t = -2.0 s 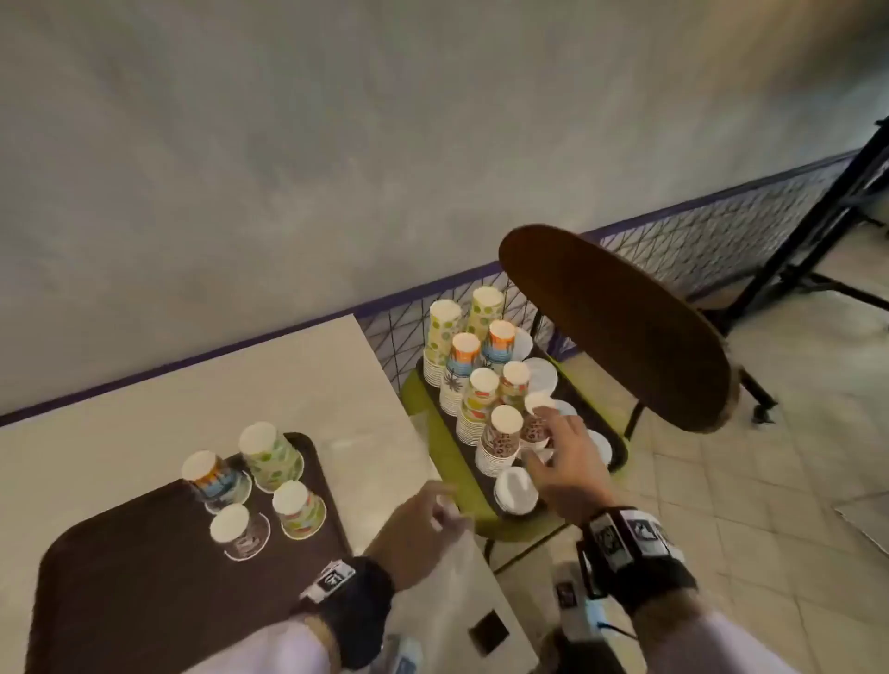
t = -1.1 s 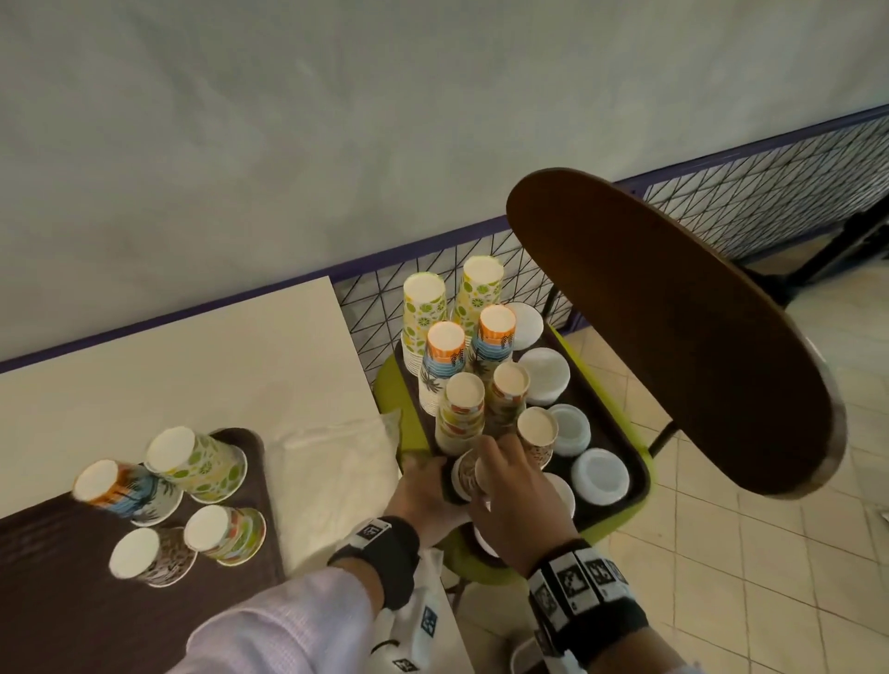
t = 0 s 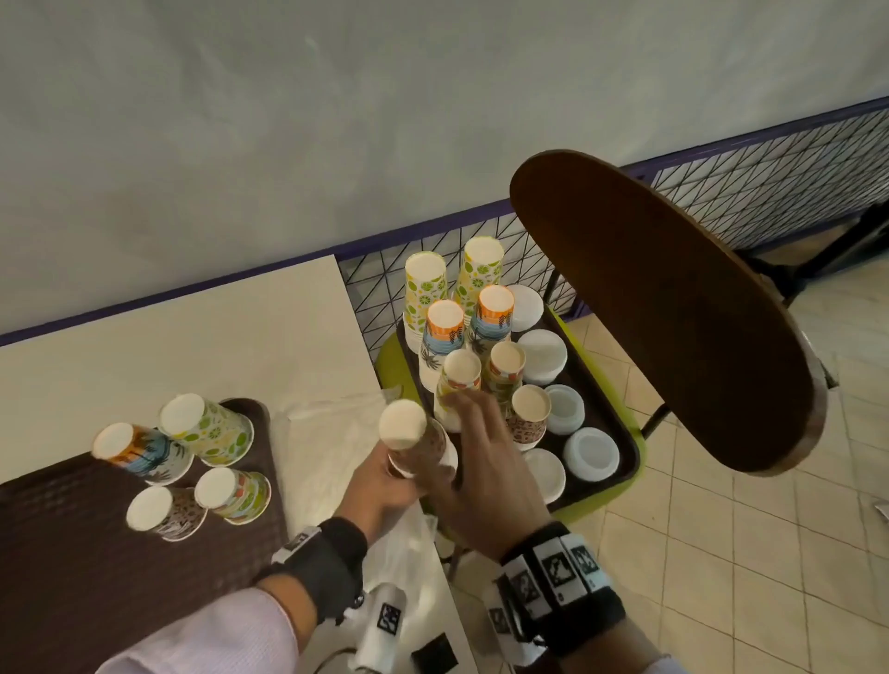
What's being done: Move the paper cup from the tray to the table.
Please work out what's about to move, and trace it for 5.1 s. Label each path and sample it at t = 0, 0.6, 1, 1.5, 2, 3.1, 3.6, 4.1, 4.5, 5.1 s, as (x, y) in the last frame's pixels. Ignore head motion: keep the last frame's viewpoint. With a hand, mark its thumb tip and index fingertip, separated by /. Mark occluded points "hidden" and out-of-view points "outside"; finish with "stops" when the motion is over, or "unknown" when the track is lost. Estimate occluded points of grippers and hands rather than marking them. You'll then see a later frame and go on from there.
leopard-print paper cup stack: (415, 438) (379, 442) (363, 444) (313, 423) (299, 411) stops
leopard-print paper cup stack: (528, 417) (526, 413) (522, 413) (523, 423) (459, 459) (357, 432) (344, 433) (345, 441) (346, 434) (346, 434)
colorful striped paper cup stack: (457, 384) (457, 384) (457, 384) (457, 384) (457, 384) (457, 384) (449, 393) (453, 402) (460, 415) (477, 419)
left hand: (453, 479)/(427, 437) (419, 469)/(393, 425) (403, 466)/(374, 434) (357, 438)/(328, 419) (337, 426)/(296, 415) (386, 473)/(362, 423) (376, 450)/(337, 424) (378, 451)/(335, 446) (437, 500)/(410, 486) (496, 454)/(464, 387)
right hand: (417, 451)/(443, 400) (497, 420)/(536, 402) (495, 431)/(531, 406) (495, 439)/(533, 398) (418, 489)/(462, 424) (352, 467)/(369, 414) (446, 406)/(448, 356) (452, 408)/(449, 366) (472, 433)/(472, 391) (484, 438)/(491, 397)

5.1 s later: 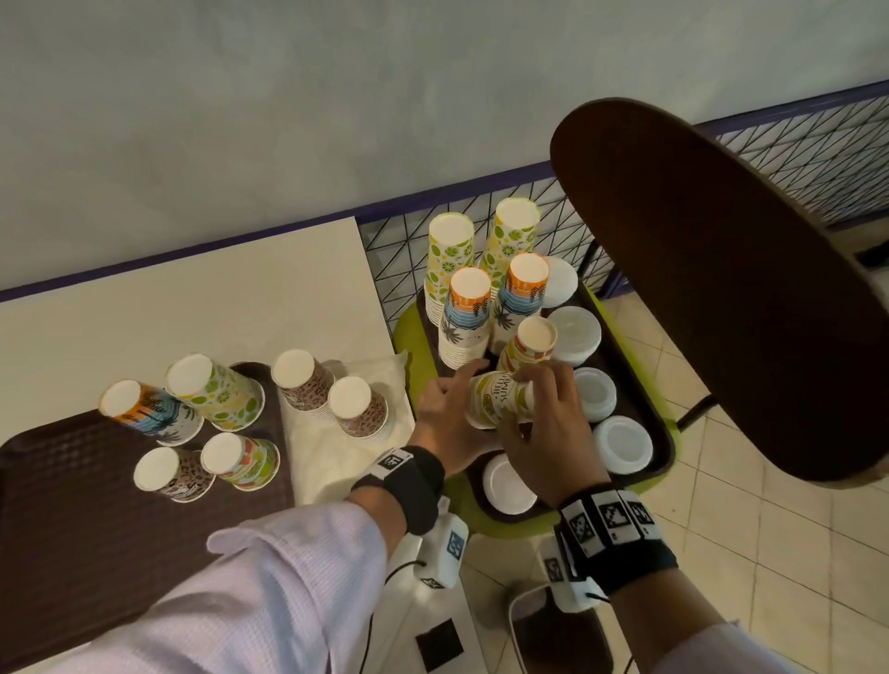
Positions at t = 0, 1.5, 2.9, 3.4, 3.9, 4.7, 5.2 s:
colorful striped paper cup stack: (499, 399) (366, 459) (304, 451) stops
colorful striped paper cup stack: (529, 343) (532, 356) (407, 462) (348, 484) (371, 487) (363, 483) (363, 483)
orange and blue paper cup stack: (465, 317) (465, 317) (465, 317) (465, 317) (460, 324) (476, 352) (504, 381)
left hand: (517, 438)/(486, 363) (411, 494)/(389, 450) (413, 524)/(391, 450) (400, 501)/(370, 472) (413, 482)/(363, 469) (470, 553)/(458, 544) (544, 421)/(456, 376)
right hand: (506, 421)/(516, 376) (507, 383)/(546, 340) (386, 522)/(412, 438) (466, 437)/(471, 375) (464, 303)/(476, 245) (492, 357)/(479, 302) (536, 374)/(529, 323)

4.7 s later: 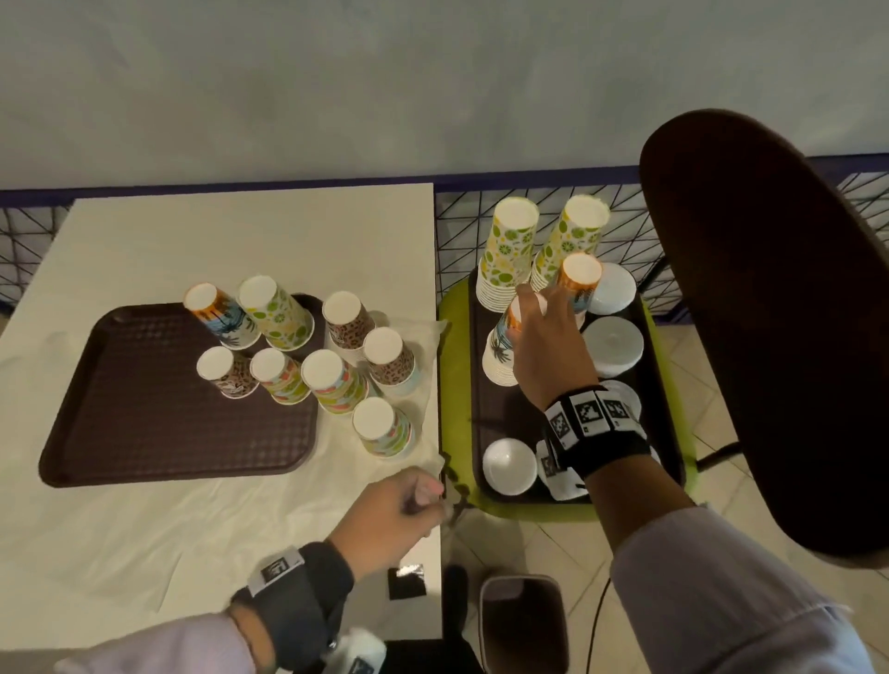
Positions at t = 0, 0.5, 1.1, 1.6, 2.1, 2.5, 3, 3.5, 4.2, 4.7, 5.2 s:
orange and blue paper cup stack: (511, 338) (533, 372) (522, 350) (477, 315) (455, 315) (445, 306) (332, 390) (238, 453) (301, 469) stops
orange and blue paper cup stack: (575, 285) (575, 285) (575, 285) (564, 295) (533, 309) (529, 308) (572, 331) (392, 492) (346, 505) (339, 525) (340, 508)
left hand: (451, 509)/(444, 500) (555, 417)/(486, 354) (552, 395)/(515, 345) (514, 340)/(480, 308) (496, 338)/(466, 312) (486, 331)/(460, 303) (383, 452)/(391, 397) (282, 496)/(293, 455) (340, 499)/(323, 433) (278, 575)/(259, 575) (410, 618)/(407, 587)
right hand: (522, 345)/(524, 289) (560, 370)/(566, 321) (557, 348)/(566, 295) (540, 304)/(589, 276) (510, 338)/(548, 303) (507, 344)/(548, 304) (521, 363)/(579, 325) (357, 524)/(407, 475) (330, 523)/(382, 477) (331, 538)/(381, 481) (521, 524)/(508, 515)

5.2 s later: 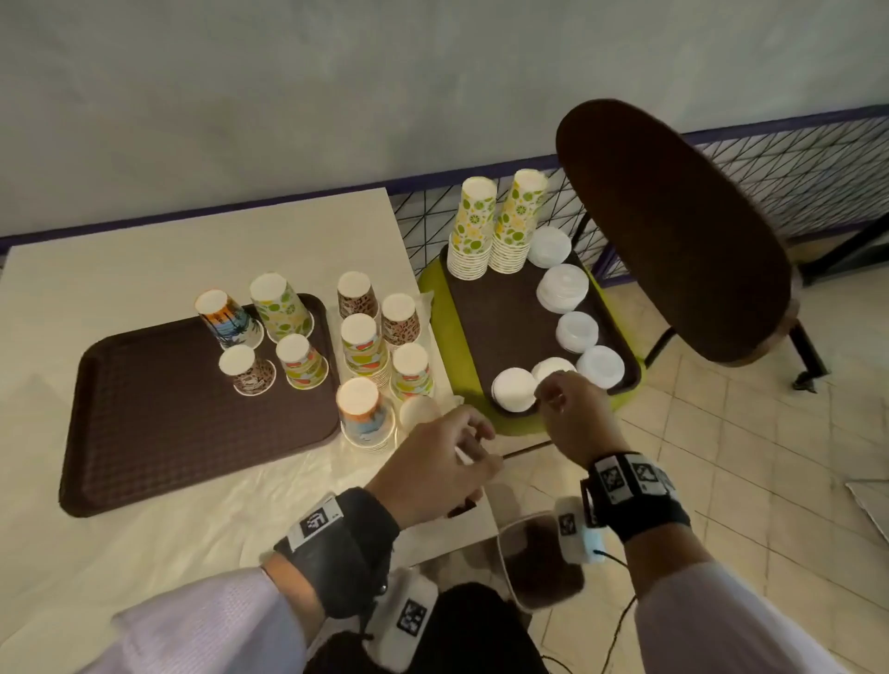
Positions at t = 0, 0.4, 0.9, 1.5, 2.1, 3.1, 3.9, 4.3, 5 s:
green citrus paper cup stack: (471, 228) (471, 228) (471, 228) (468, 237) (495, 251) (461, 232) (441, 221) (436, 217) (443, 208)
green citrus paper cup stack: (517, 221) (517, 221) (517, 221) (517, 221) (517, 221) (511, 227) (504, 250) (492, 242) (499, 220)
left hand: (503, 457)/(494, 439) (567, 305)/(528, 284) (502, 261)/(449, 242) (490, 265)/(443, 230) (518, 267)/(483, 241) (495, 248)/(455, 230) (474, 237)/(435, 224) (467, 234)/(428, 221) (473, 224)/(434, 218)
right hand: (548, 402)/(537, 399) (622, 278)/(616, 253) (539, 226)/(540, 183) (472, 216)/(459, 194) (517, 244)/(513, 222) (509, 199)/(526, 165) (489, 260)/(518, 234) (486, 263)/(514, 225) (488, 240)/(520, 209)

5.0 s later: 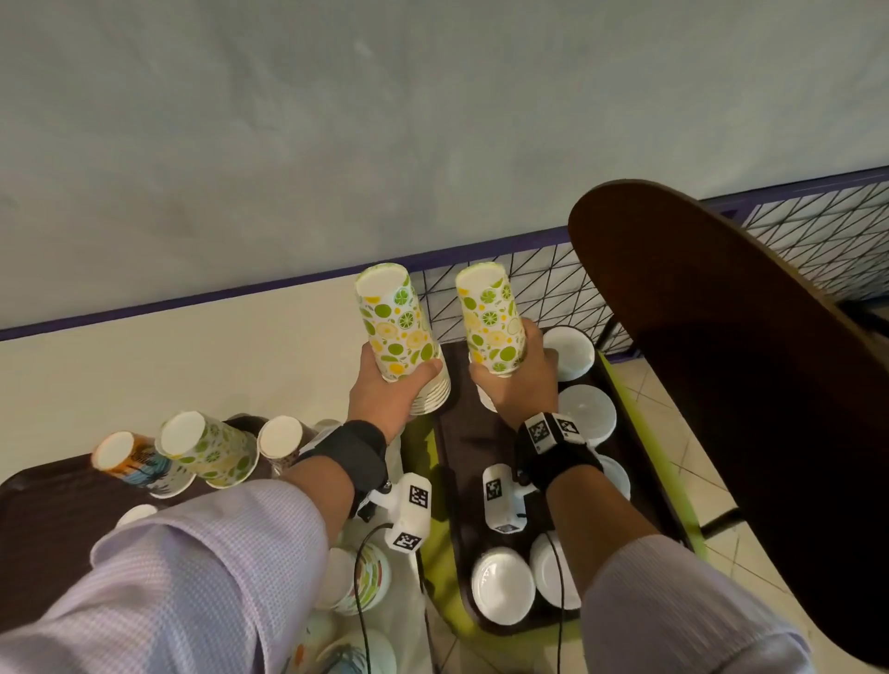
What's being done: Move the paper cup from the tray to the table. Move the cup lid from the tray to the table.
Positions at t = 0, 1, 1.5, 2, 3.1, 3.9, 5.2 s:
green citrus paper cup stack: (401, 336) outside outside outside outside stops
green citrus paper cup stack: (492, 329) outside outside outside outside stops
left hand: (441, 359)/(398, 339) outside outside outside outside outside (523, 600)/(482, 549)
right hand: (470, 368)/(516, 322) outside outside outside outside outside/(598, 658) (567, 591)/(539, 530)

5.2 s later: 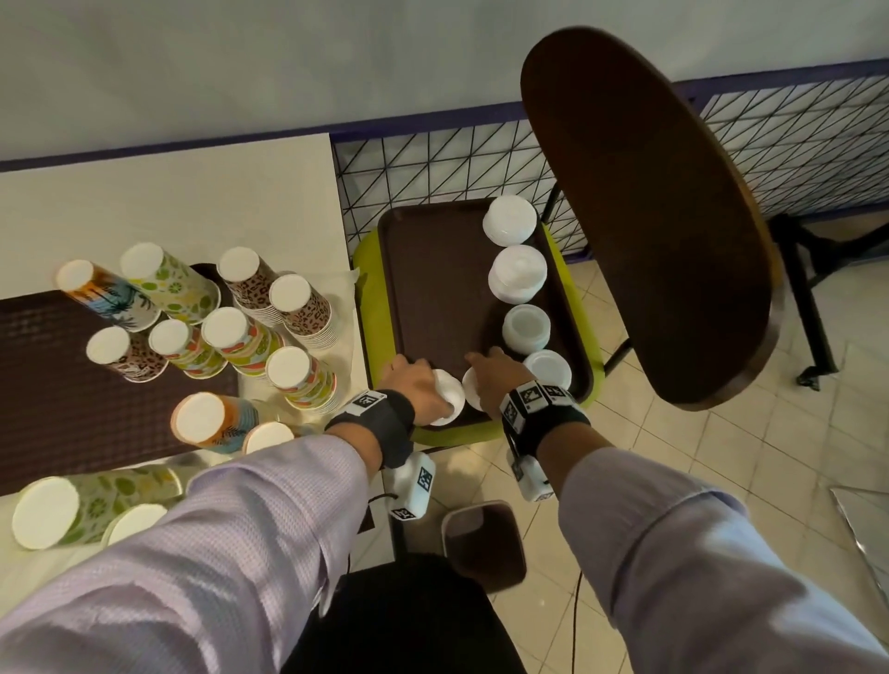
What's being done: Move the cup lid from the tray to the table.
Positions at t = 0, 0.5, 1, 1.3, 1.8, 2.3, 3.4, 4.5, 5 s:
white cup lid stack: (443, 396) (429, 378) (433, 357) (435, 360) (243, 446) outside outside outside outside
white cup lid stack: (475, 388) (474, 384) (468, 385) (468, 383) (415, 353) outside outside outside outside
left hand: (452, 403)/(423, 373) (442, 371)/(408, 362) (441, 344)/(419, 340) (443, 346)/(417, 337) (263, 419)/(273, 372) outside outside outside outside
right hand: (487, 399)/(471, 359) (461, 402)/(477, 358) (457, 409)/(473, 355) (455, 408)/(473, 357) (389, 381)/(417, 303) outside outside outside outside

